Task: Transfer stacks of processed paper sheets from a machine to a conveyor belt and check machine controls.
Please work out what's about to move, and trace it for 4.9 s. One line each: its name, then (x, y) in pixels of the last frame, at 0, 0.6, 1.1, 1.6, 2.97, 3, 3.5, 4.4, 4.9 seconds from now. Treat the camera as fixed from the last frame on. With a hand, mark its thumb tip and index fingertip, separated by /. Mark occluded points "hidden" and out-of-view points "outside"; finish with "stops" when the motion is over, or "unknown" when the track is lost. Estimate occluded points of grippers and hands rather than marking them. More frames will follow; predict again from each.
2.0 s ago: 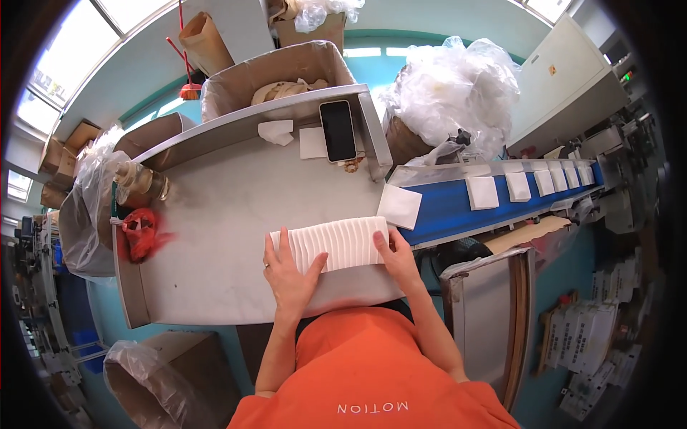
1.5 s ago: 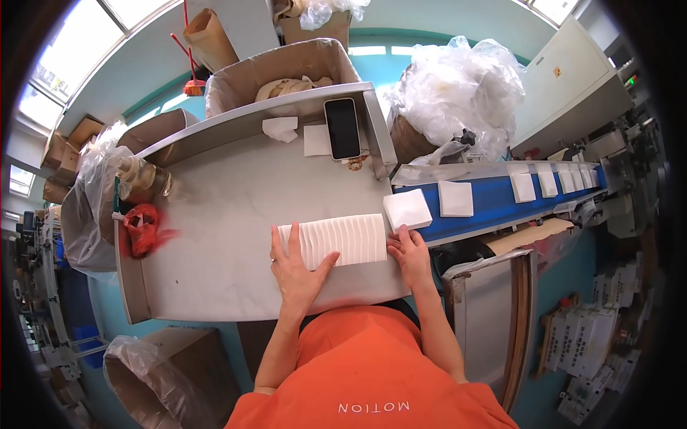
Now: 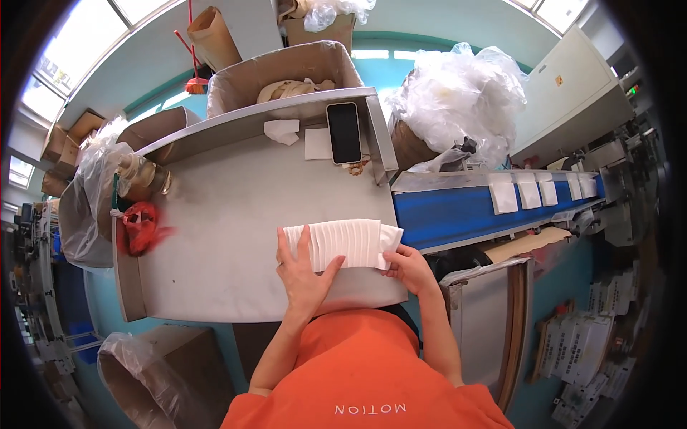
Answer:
row of folded white paper napkins: (332, 243) (339, 243) (336, 242) (347, 243) (342, 242) (342, 242) (344, 240) (350, 239) (352, 240)
small white napkin stack: (390, 243) (461, 205) (461, 205) (461, 205) hidden hidden hidden hidden hidden
small white napkin stack: hidden (388, 234) (381, 236) (536, 199) (536, 199) (536, 199) (536, 199) hidden hidden
small white napkin stack: hidden hidden hidden hidden (382, 249) (384, 250) (529, 204) stops
small white napkin stack: hidden hidden hidden hidden hidden hidden (385, 249) (491, 208) (491, 208)
small white napkin stack: hidden hidden hidden hidden hidden hidden hidden (396, 233) (442, 207)
right hand: (387, 245)/(381, 245) (393, 231)/(387, 241) (380, 231)/(382, 232) (389, 234)/(386, 236) (385, 243)/(381, 241) (387, 246)/(383, 242) (397, 242)/(391, 242) (405, 234)/(400, 237) (406, 232)/(398, 234)

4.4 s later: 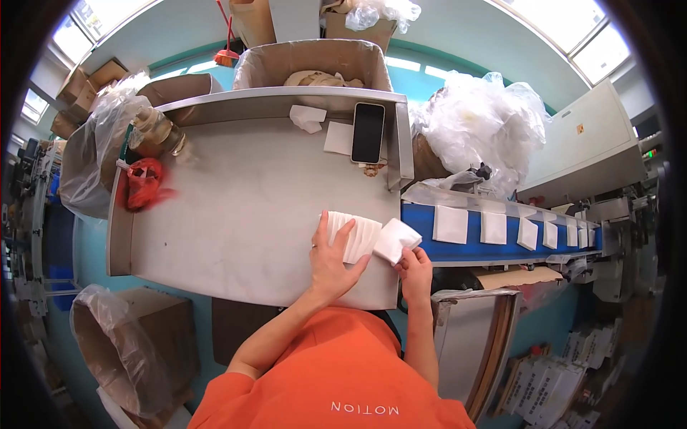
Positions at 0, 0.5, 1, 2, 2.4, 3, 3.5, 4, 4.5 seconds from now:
row of folded white paper napkins: (352, 237) (354, 239) (361, 240) (363, 240) (372, 240) (366, 236) (369, 236) (367, 239) (386, 235)
small white napkin stack: (396, 240) (445, 224) (445, 224) (445, 224) hidden hidden hidden hidden hidden
small white napkin stack: hidden (404, 233) (448, 225) (448, 225) hidden hidden hidden hidden hidden
small white napkin stack: hidden hidden (410, 226) (463, 224) hidden hidden hidden hidden hidden
left hand: (366, 258)/(351, 223) (364, 258)/(351, 224) (367, 260)/(357, 226) (370, 261)/(341, 215) (368, 257)/(352, 228) (367, 255)/(353, 228) (367, 255)/(359, 231) (374, 262)/(358, 231) (358, 244)/(351, 220)
right hand: (405, 243)/(400, 245) (407, 241)/(398, 242) (401, 243)/(395, 243) (380, 253)/(374, 250) (380, 244)/(378, 243) (374, 242)/(371, 240) (374, 240)/(372, 240) (378, 245)/(372, 244) (394, 244)/(388, 246)

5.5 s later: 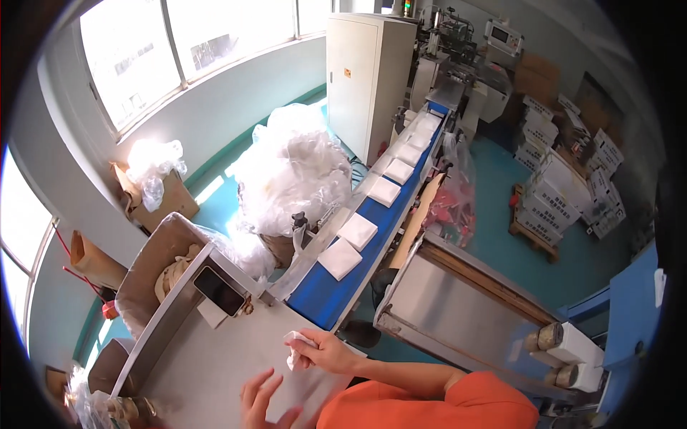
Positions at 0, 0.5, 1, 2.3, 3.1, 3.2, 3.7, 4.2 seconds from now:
crumpled white tissue: (296, 346) hidden hidden hidden hidden hidden hidden outside
left hand: (303, 417)/(287, 392) outside outside outside outside outside outside unknown
right hand: (292, 348)/(287, 345) outside outside (427, 387)/(434, 394) (479, 324)/(488, 327) (480, 319)/(489, 322) (466, 343)/(475, 343) outside

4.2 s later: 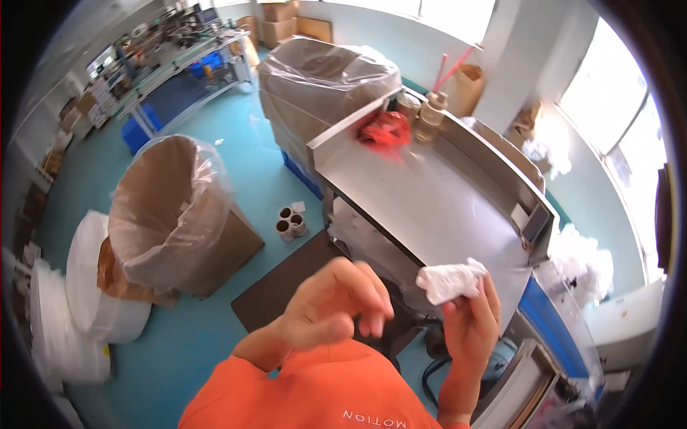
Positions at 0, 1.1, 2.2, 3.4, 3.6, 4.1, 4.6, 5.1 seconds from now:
left hand: (346, 329)/(371, 297) (366, 295)/(360, 298) outside outside outside outside (147, 424)/(152, 416) (147, 422)/(154, 418)
right hand: (484, 285)/(470, 263) (346, 400)/(340, 399) (245, 384)/(238, 373) (152, 421)/(152, 416) outside outside outside unknown

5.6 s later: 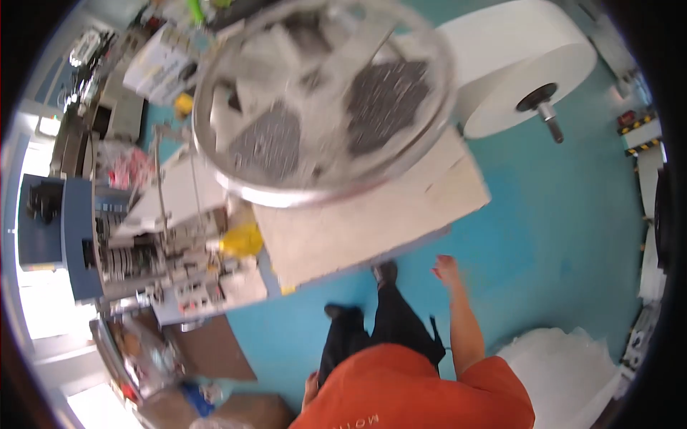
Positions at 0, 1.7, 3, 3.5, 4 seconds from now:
black machine adjustment knob: (220, 278) (220, 278) (236, 265) (256, 249) (251, 252)
left hand: (322, 372)/(321, 368) (297, 401)/(302, 401) (256, 374)/(259, 380) (279, 392)/(277, 400) (277, 395)/(273, 400)
right hand: (449, 247)/(454, 243) (214, 300)/(216, 289) (238, 259)/(250, 254) (254, 245)/(273, 237) (253, 245)/(261, 241)

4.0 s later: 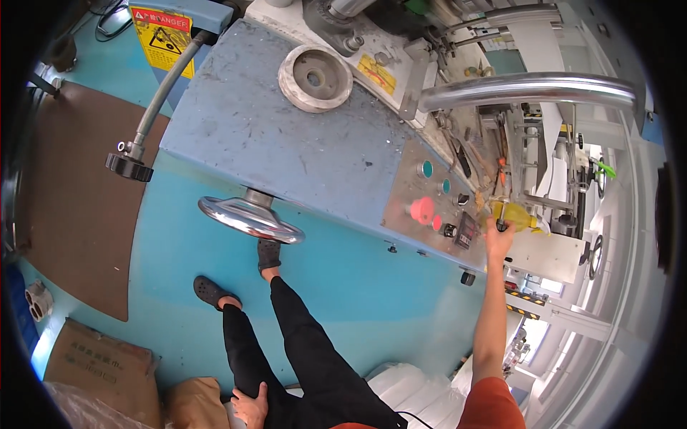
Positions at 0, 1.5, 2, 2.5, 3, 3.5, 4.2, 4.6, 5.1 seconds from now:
black machine adjustment knob: (501, 225) (503, 222) (501, 224) (498, 222) (516, 246) (516, 246) hidden hidden hidden
right hand: (492, 216)/(503, 223) (492, 216)/(495, 221) (488, 221)/(501, 225) (488, 222)/(501, 224) (450, 244)/(465, 236) (157, 338)/(155, 317) unknown

